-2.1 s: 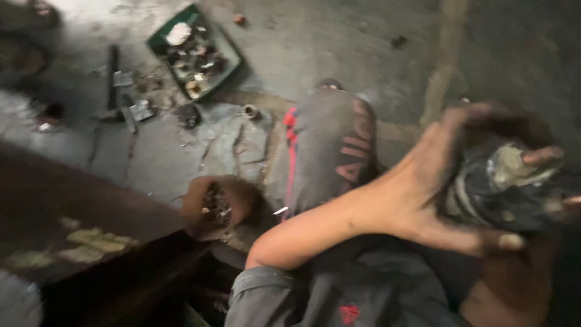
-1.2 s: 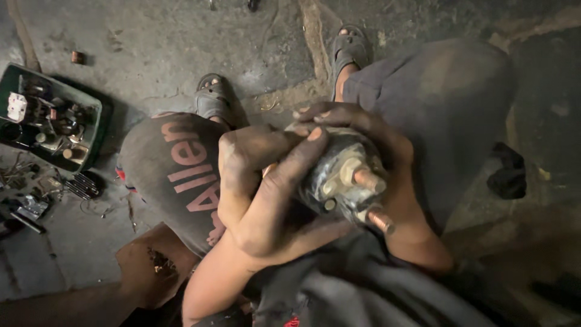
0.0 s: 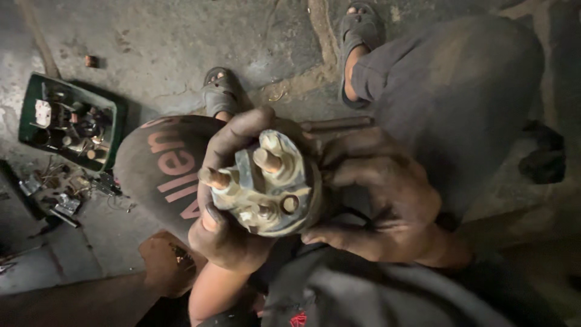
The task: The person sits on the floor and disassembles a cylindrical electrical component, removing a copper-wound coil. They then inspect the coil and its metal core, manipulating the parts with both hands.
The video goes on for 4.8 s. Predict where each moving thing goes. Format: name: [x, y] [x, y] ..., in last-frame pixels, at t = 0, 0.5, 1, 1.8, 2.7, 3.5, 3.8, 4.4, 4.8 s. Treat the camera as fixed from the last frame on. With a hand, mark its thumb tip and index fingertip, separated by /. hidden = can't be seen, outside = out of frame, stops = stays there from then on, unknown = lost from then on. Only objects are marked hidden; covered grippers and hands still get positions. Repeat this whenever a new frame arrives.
cylindrical starter solenoid with copper studs: [268, 183] [275, 227] [288, 223] [303, 253] [262, 243] [328, 109] [342, 126] [345, 178] [343, 185]
left hand: [209, 217]/[262, 119] [226, 279]/[272, 157] [230, 286]/[267, 157] [305, 309]/[264, 265] [208, 282]/[166, 180] [298, 146]/[266, 85] [311, 172]/[286, 115] [322, 213]/[299, 150] [311, 203]/[303, 138]
right hand: [314, 238]/[337, 182] [321, 233]/[337, 184] [330, 221]/[342, 180] [307, 260]/[308, 210] [303, 260]/[319, 216] [311, 160]/[326, 86] [332, 190]/[335, 112] [325, 216]/[347, 126] [333, 232]/[362, 128]

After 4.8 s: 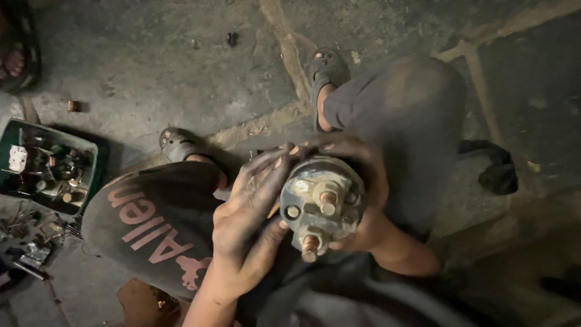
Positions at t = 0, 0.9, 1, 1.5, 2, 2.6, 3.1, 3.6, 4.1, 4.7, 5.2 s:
cylindrical starter solenoid with copper studs: [321, 202] [359, 252] [364, 257] [360, 250] [363, 244] [389, 256] [403, 220] [271, 122] [237, 36] [219, 70] [221, 73]
left hand: [295, 220]/[284, 163] [329, 277]/[291, 257] [327, 282]/[297, 267] [362, 269]/[347, 252] [336, 271]/[306, 226] [334, 295]/[315, 236] [332, 248]/[330, 247] [303, 158]/[240, 104] [270, 59]/[208, 12] [270, 96]/[167, 36] [270, 93]/[162, 30]
right hand: [316, 244]/[333, 153] [375, 252]/[322, 194] [381, 259]/[322, 205] [425, 264]/[334, 199] [411, 282]/[335, 187] [363, 233]/[344, 203] [377, 214]/[353, 165] [287, 159]/[305, 87] [246, 86]/[232, 11] [245, 99]/[238, 44] [268, 95]/[257, 39]

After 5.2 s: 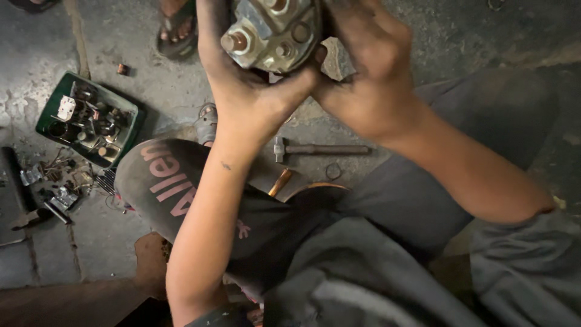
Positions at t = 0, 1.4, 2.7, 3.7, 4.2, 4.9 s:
cylindrical starter solenoid with copper studs: [275, 33] [307, 9] [270, 15] [273, 23] [275, 27] [265, 14]
left hand: [314, 60]/outside [326, 13]/outside [303, 39]/outside [301, 48]/outside [306, 47]/outside [294, 44]/outside
right hand: [311, 62]/[315, 1] [315, 61]/outside [287, 70]/[282, 4] [293, 73]/[291, 0] [293, 72]/[292, 8] [285, 61]/outside

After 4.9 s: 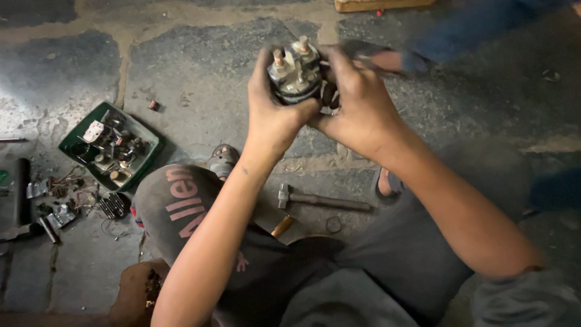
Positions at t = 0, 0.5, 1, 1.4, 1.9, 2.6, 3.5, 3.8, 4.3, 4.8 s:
cylindrical starter solenoid with copper studs: [296, 76] [295, 76] [284, 75] [298, 113] [305, 122] [295, 80] [292, 78] [297, 73] [299, 74] hidden
left hand: [316, 100]/[295, 52] [321, 96]/[293, 49] [300, 80]/[270, 59] [309, 101]/[291, 93] [313, 112]/[302, 104] [310, 63]/[296, 74] [271, 39]/[290, 48] [285, 34]/[285, 52] [296, 38]/[288, 56] [168, 81]/[188, 77]
right hand: [306, 112]/[314, 51] [312, 113]/[317, 55] [279, 100]/[282, 66] [304, 106]/[308, 103] [306, 93]/[302, 116] [303, 54]/[299, 73] [294, 75]/[288, 51] [304, 68]/[302, 52] [307, 66]/[315, 51] [307, 110]/[326, 85]

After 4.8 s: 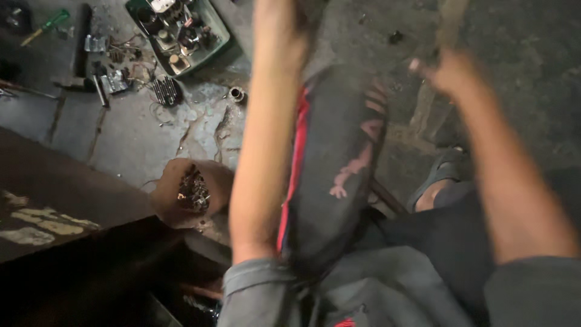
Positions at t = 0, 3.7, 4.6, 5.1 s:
small copper-wound coil: hidden [329, 4] outside outside
left hand: outside [314, 31]/[318, 13] [412, 110]/[438, 79] [380, 219]/[378, 207]
right hand: [406, 65]/[439, 41] [366, 64]/[372, 47] outside outside

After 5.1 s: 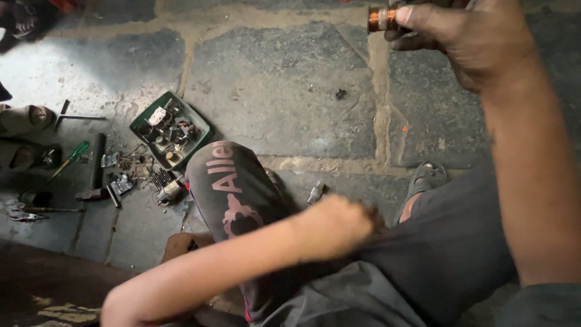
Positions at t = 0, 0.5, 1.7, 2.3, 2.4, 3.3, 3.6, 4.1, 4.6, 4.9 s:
small copper-wound coil: [383, 18] [396, 11] [405, 66] [387, 57] [387, 60] [354, 82] [344, 72] [336, 68] [344, 58] [346, 45]
left hand: [358, 250]/[354, 239] [396, 200]/[393, 190] [393, 65]/[400, 61] [375, 60]/[383, 42] [375, 61]/[383, 45] [341, 78]/[357, 64] [326, 69]/[349, 54] [317, 62]/[332, 52] [338, 81]/[329, 46] [333, 69]/[322, 46]
right hand: [404, 14]/[403, 2] [430, 7]/outside [416, 59]/[410, 56] [393, 59]/[393, 46] [392, 60]/[392, 48] [365, 77]/[370, 73] [363, 66]/[363, 66] [349, 65]/[344, 49] [353, 68]/[359, 47] [362, 50]/[358, 34]

